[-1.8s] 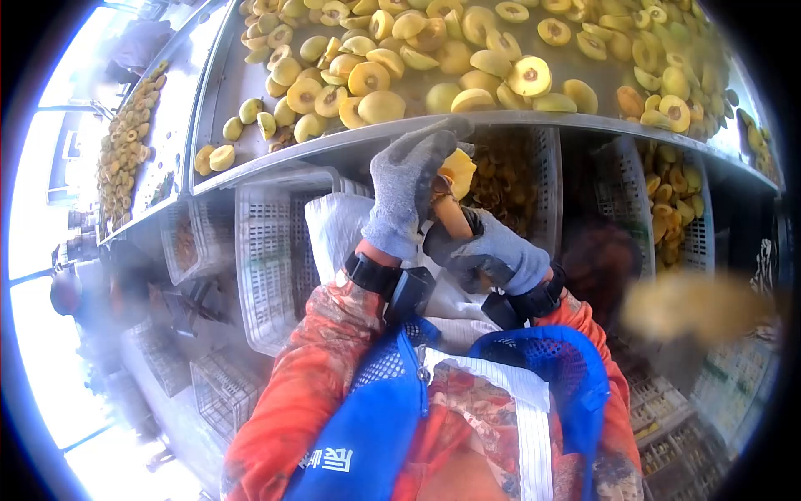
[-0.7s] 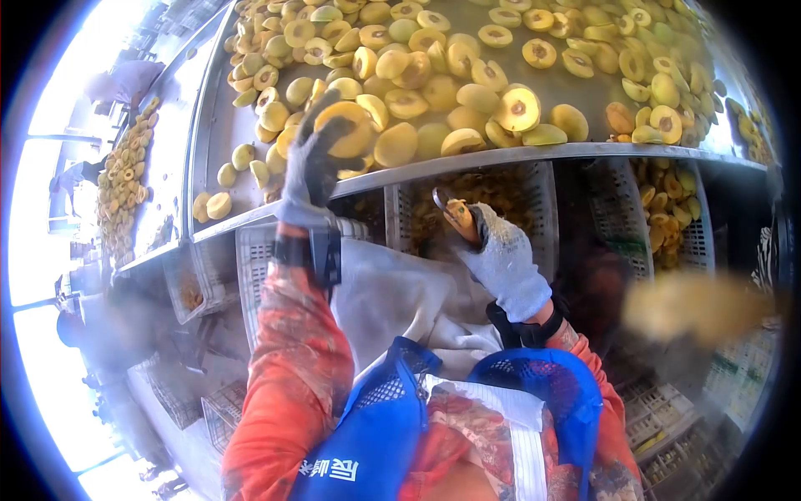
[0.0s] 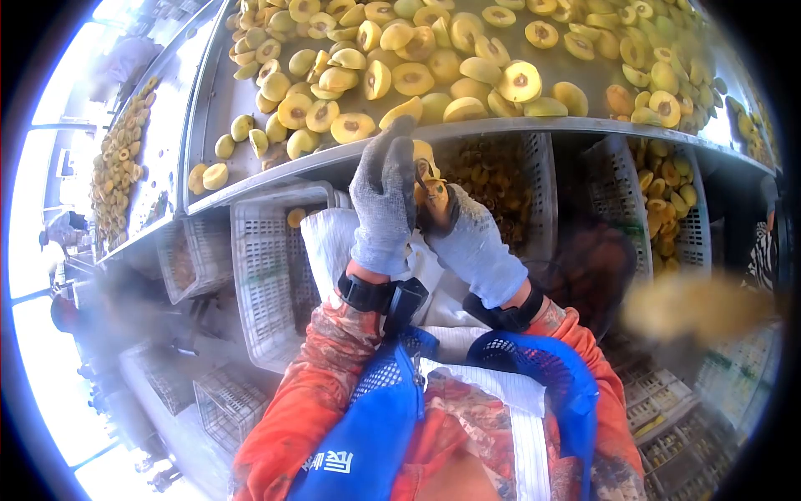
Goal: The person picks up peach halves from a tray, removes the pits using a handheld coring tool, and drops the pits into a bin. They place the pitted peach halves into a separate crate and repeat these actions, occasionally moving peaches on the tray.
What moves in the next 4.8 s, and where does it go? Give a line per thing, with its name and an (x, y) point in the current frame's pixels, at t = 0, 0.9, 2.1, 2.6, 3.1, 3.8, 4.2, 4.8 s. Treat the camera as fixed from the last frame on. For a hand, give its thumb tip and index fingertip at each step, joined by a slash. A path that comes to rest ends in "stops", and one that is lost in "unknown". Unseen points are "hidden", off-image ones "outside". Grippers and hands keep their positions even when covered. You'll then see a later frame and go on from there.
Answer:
wooden-handled coring tool: (434, 195) (452, 230) (462, 199) (416, 196) (436, 219) (487, 192) (493, 170) (446, 204)
yellow peach half: (422, 163) (446, 198) hidden hidden hidden hidden hidden hidden
yellow peach half: (353, 127) (353, 127) (332, 112) (392, 173) (437, 180) hidden hidden hidden
yellow peach half: (402, 113) (402, 113) (402, 113) (402, 113) (402, 113) (411, 107) (449, 166) (405, 171)
peach pit with yellow flesh: hidden hidden hidden hidden hidden hidden (454, 161) (402, 170)
left hand: (400, 143)/(402, 126) (451, 169)/(459, 158) (331, 97)/(334, 90) (369, 156)/(370, 139) (414, 154)/(415, 140) (416, 115)/(394, 91) (432, 178)/(440, 118) (394, 170)/(406, 147)
right hand: (419, 223)/(428, 199) (451, 271)/(440, 263) (452, 221)/(464, 197) (412, 216)/(427, 198) (433, 260)/(424, 257) (478, 209)/(488, 197) (478, 168)/(460, 163) (429, 223)/(448, 201)

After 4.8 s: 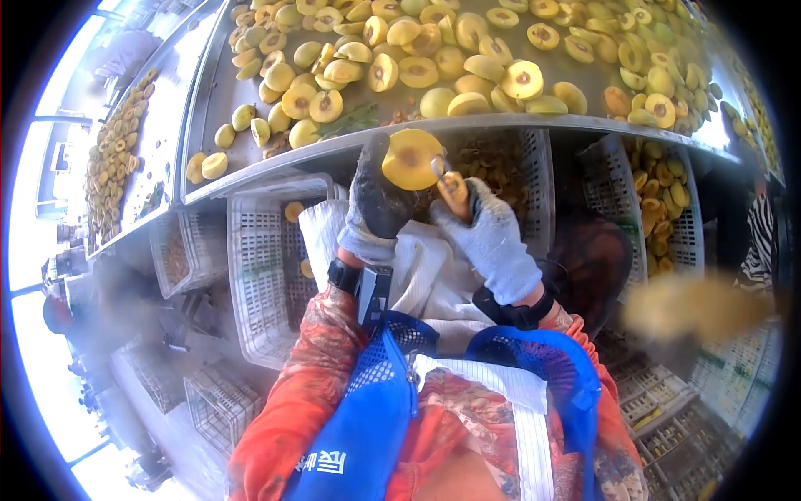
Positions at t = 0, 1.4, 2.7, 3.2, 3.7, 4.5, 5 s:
wooden-handled coring tool: (452, 192) (492, 196) (442, 188) (447, 209) (495, 193) (462, 175) (437, 197)
yellow peach half: (412, 159) (336, 183) hidden hidden hidden hidden hidden
yellow peach half: (469, 105) (469, 105) (414, 176) (439, 188) (293, 199) hidden hidden
greenish-yellow peach half: (438, 103) (438, 103) (438, 103) (438, 103) (438, 103) (419, 122) (433, 162)
peach pit with yellow flesh: (409, 158) (462, 171) hidden hidden hidden hidden hidden
left hand: (402, 156)/(413, 136) (334, 158)/(328, 142) (408, 144)/(420, 130) (435, 149)/(445, 146) (296, 143)/(293, 137) (413, 108)/(422, 81) (413, 133)/(424, 121)
right hand: (435, 210)/(454, 189) (478, 230)/(475, 218) (436, 207)/(451, 189) (439, 238)/(437, 227) (482, 216)/(488, 201) (456, 194)/(465, 175) (417, 216)/(423, 203)

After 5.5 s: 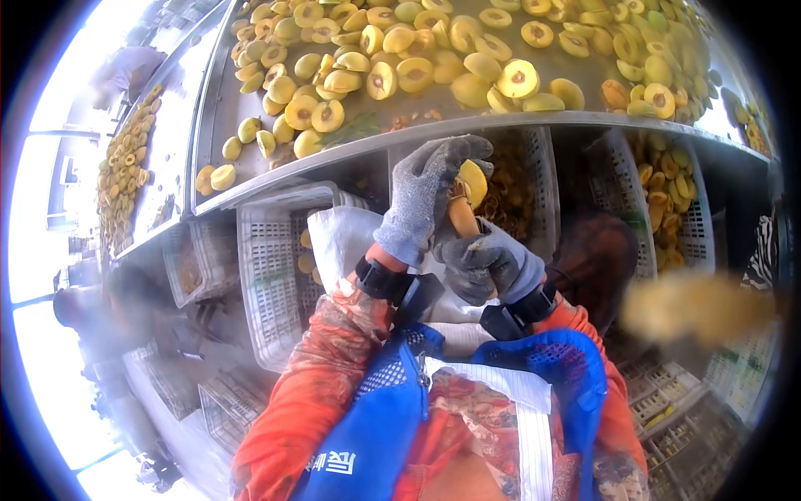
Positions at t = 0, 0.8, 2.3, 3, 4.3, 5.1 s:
wooden-handled coring tool: (461, 214) (481, 191) (432, 213) (449, 228) (412, 183) (430, 202)
yellow peach half: (328, 115) (336, 106) (423, 180) (457, 200) hidden hidden
yellow peach half: (302, 111) (302, 111) (302, 111) (302, 111) (401, 206) (418, 179)
left hand: (462, 146)/(477, 143) (346, 114)/(327, 97) (399, 154)/(422, 139) (463, 168)/(475, 165) (387, 167)/(407, 166) (396, 151)/(413, 141)
right hand: (459, 255)/(440, 248) (474, 210)/(486, 196) (417, 230)/(426, 207) (446, 267)/(435, 257) (407, 192)/(409, 170) (419, 225)/(438, 199)

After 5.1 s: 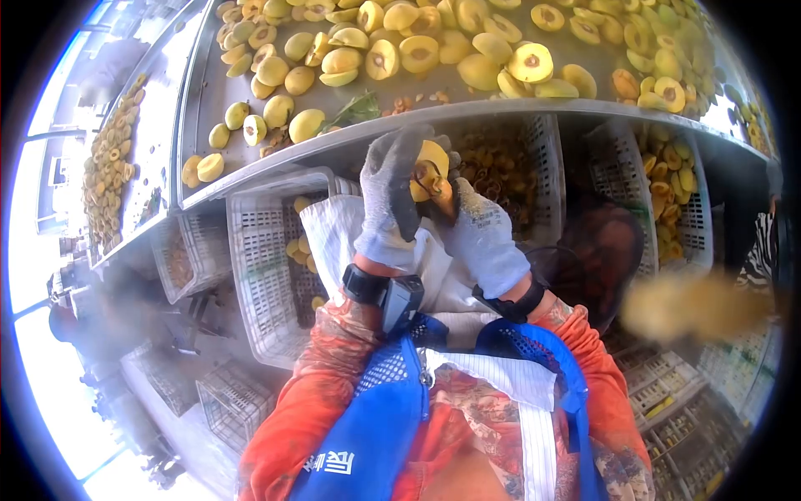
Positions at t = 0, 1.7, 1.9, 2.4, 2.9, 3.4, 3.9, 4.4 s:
wooden-handled coring tool: (439, 192) (425, 169) (431, 168) (443, 195) (450, 217) (492, 194) (480, 181) (452, 160)
yellow peach half: (307, 125) (363, 133) (403, 146) (435, 156) (446, 177) (279, 218) hidden hidden
yellow peach half: (338, 78) (338, 78) (338, 78) (338, 78) (338, 78) (338, 78) (336, 64) (425, 197)
peach pit with yellow flesh: hidden (367, 134) (409, 146) (441, 155) (466, 162) (485, 168) hidden hidden
left hand: (406, 137)/(423, 126) (343, 118)/(359, 95) (385, 124)/(389, 102) (408, 125)/(416, 112) (426, 147)/(437, 134) (273, 162)/(271, 154) (357, 75)/(326, 48) (425, 177)/(433, 149)
right hand: (428, 216)/(447, 189) (424, 194)/(441, 167) (421, 188)/(440, 174) (424, 222)/(423, 214) (441, 256)/(439, 253) (489, 219)/(496, 203) (473, 200)/(483, 180) (442, 184)/(446, 164)

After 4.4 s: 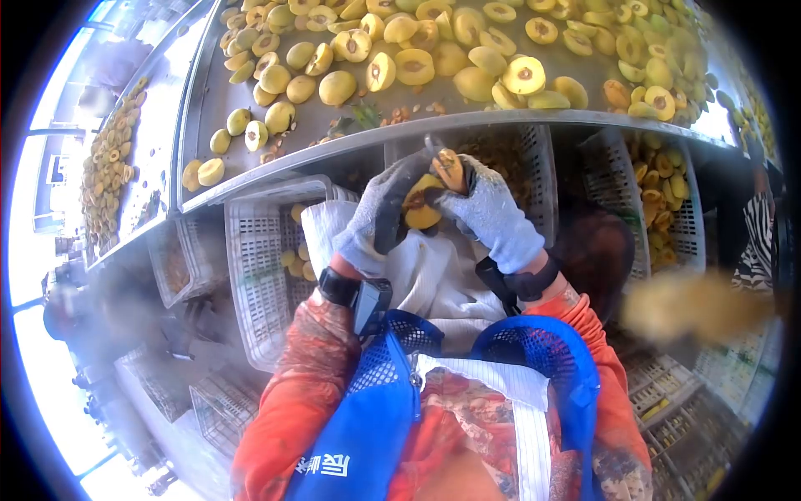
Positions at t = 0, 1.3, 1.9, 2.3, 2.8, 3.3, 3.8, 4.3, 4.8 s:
wooden-handled coring tool: (448, 168) (442, 222) (475, 214) (491, 192) (429, 173) (443, 199) (455, 226) (457, 229) (471, 226)
yellow peach half: (422, 203) (438, 197) (315, 184) hidden hidden hidden hidden hidden hidden
yellow peach half: (337, 88) (337, 88) (337, 88) (349, 77) (381, 135) (429, 184) (451, 210) (462, 195) (473, 199)
peach pit with yellow flesh: hidden hidden hidden hidden (380, 135) (427, 179) hidden hidden hidden
left hand: (422, 184)/(430, 158) (427, 162)/(445, 160) (306, 147)/(321, 140) (351, 91)/(339, 59) (386, 145)/(371, 109) (428, 165)/(424, 131) (459, 175)/(464, 159) (456, 170)/(458, 154) (474, 173)/(476, 157)
right hand: (438, 191)/(442, 172) (436, 246)/(433, 236) (472, 252)/(459, 246) (488, 213)/(499, 198) (429, 198)/(442, 173) (431, 218)/(436, 194) (445, 253)/(445, 255) (451, 269)/(447, 266) (467, 266)/(460, 261)

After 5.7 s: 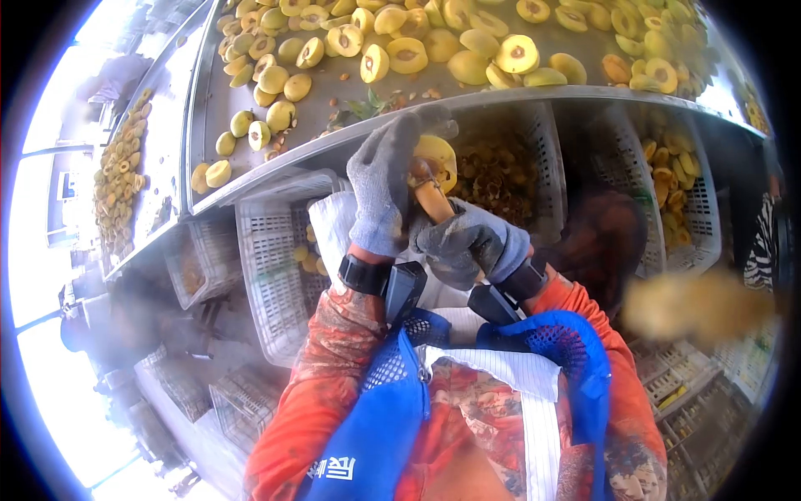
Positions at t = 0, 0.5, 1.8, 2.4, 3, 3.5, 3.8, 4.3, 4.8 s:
wooden-handled coring tool: (433, 202) (492, 171) (441, 172) (457, 188) (464, 196) (470, 227) (493, 181) (496, 173) (439, 154)
yellow peach half: (433, 163) (295, 194) hidden hidden hidden hidden hidden hidden hidden
yellow peach half: (374, 63) (374, 63) (431, 138) (454, 149) (451, 165) (480, 194) (328, 176) hidden hidden
yellow peach half: (407, 55) (407, 55) (407, 55) (407, 55) (407, 55) (407, 55) (407, 55) (427, 57) (405, 130)
peach pit with yellow flesh: hidden hidden (424, 146) (434, 157) (444, 168) (436, 164) (432, 162) hidden hidden
left hand: (406, 120)/(430, 117) (292, 119)/(280, 108) (399, 115)/(401, 107) (434, 124)/(435, 105) (435, 123)/(453, 117) (470, 152)/(489, 149) (316, 140)/(323, 129) (422, 66)/(418, 42) (396, 122)/(394, 101)
right hand: (424, 237)/(421, 237) (490, 189)/(496, 178) (433, 193)/(439, 175) (443, 227)/(441, 224) (459, 242)/(452, 239) (474, 270)/(461, 261) (492, 215)/(492, 207) (489, 189)/(499, 177) (429, 175)/(445, 156)

